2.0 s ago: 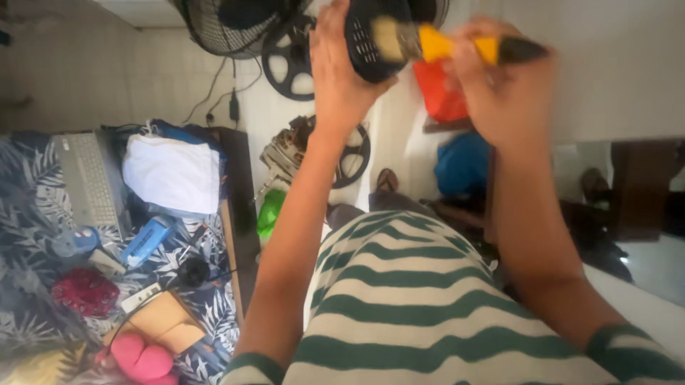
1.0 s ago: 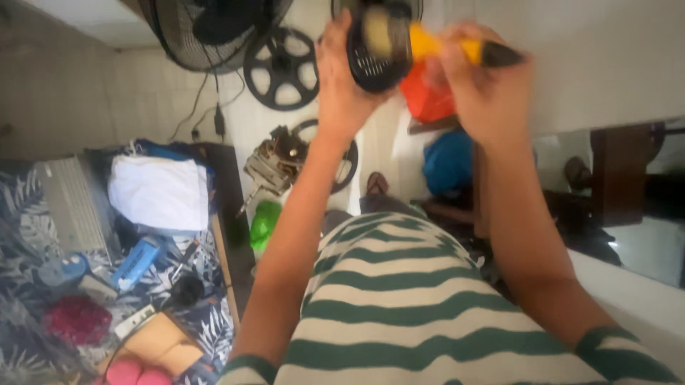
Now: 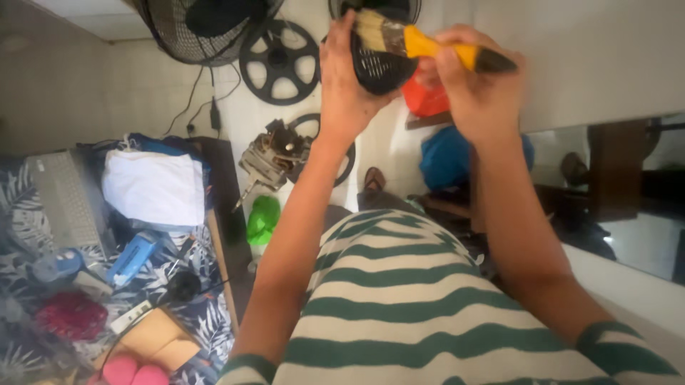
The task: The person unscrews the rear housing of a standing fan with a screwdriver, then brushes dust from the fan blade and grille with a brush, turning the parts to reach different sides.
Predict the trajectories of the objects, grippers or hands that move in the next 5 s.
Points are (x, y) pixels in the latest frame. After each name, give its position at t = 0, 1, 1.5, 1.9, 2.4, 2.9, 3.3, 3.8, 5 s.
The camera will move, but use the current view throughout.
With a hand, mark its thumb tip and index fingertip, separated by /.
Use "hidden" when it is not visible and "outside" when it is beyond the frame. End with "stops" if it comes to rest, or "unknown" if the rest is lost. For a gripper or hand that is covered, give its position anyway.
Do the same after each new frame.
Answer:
dark vented fan motor housing: (383, 53) (381, 52) (377, 52) (376, 50) (373, 48) (368, 45) (363, 46) (365, 53) (363, 74)
yellow-handled paintbrush: (430, 46) (451, 36) (456, 28) (448, 32) (459, 21) (452, 29) (460, 42) (454, 52) (426, 55)
left hand: (397, 93)/(347, 18) (396, 88)/(344, 16) (395, 90)/(341, 18) (390, 87)/(338, 16) (389, 86)/(334, 14) (381, 85)/(327, 13) (379, 84)/(325, 15) (381, 90)/(328, 23) (384, 108)/(323, 48)
right hand: (443, 55)/(440, 44) (472, 32)/(467, 21) (466, 31)/(460, 31) (461, 24)/(456, 23) (476, 7)/(467, 22) (473, 27)/(467, 23) (480, 29)/(468, 33) (471, 41)/(461, 50) (447, 51)/(443, 46)

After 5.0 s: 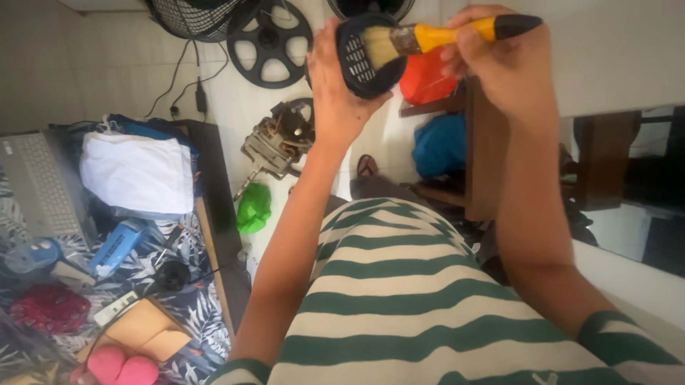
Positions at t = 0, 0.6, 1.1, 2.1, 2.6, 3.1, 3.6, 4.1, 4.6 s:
dark vented fan motor housing: (370, 56) (316, 31) (321, 55) (304, 41) (303, 48) (304, 45) (309, 45) (308, 40) (309, 40)
yellow-handled paintbrush: (443, 36) outside (344, 10) outside outside outside outside outside outside
left hand: (390, 93)/(331, 25) (352, 46)/(276, 28) (351, 72)/(287, 55) (338, 46)/(272, 55) (335, 52)/(268, 62) (342, 49)/(273, 61) (343, 49)/(276, 60) (343, 47)/(272, 57) (339, 47)/(274, 52)
right hand: (467, 33)/(460, 28) outside outside/(345, 2) outside outside outside outside outside outside

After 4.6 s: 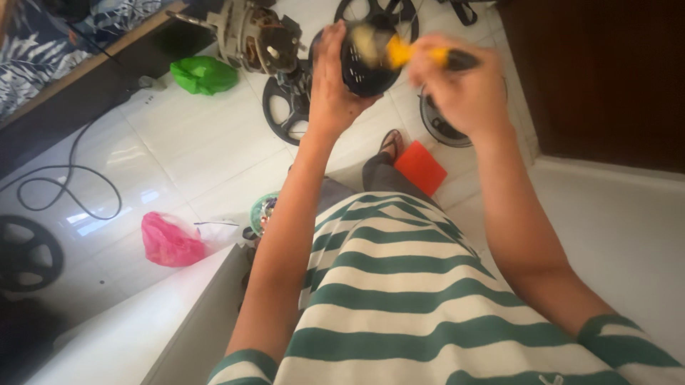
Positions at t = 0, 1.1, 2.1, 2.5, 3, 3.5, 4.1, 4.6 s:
dark vented fan motor housing: (369, 61) (361, 51) (368, 50) (365, 46) (367, 31) (403, 46) (390, 61) (368, 63)
yellow-handled paintbrush: (410, 53) (431, 50) (448, 20) (478, 67) (438, 92) (563, 70) (437, 61) (410, 96)
left hand: (378, 95)/(340, 27) (370, 88)/(334, 23) (378, 88)/(339, 22) (383, 86)/(328, 20) (387, 66)/(322, 5) (334, 53)/(387, 40) (322, 56)/(370, 44) (303, 61)/(341, 44)
right hand: (422, 54)/(413, 49) (439, 39)/(432, 45) (463, 22)/(454, 21) (512, 66)/(501, 57) (463, 94)/(460, 80) (613, 109)/(586, 87) (437, 103)/(448, 63) (412, 123)/(414, 86)

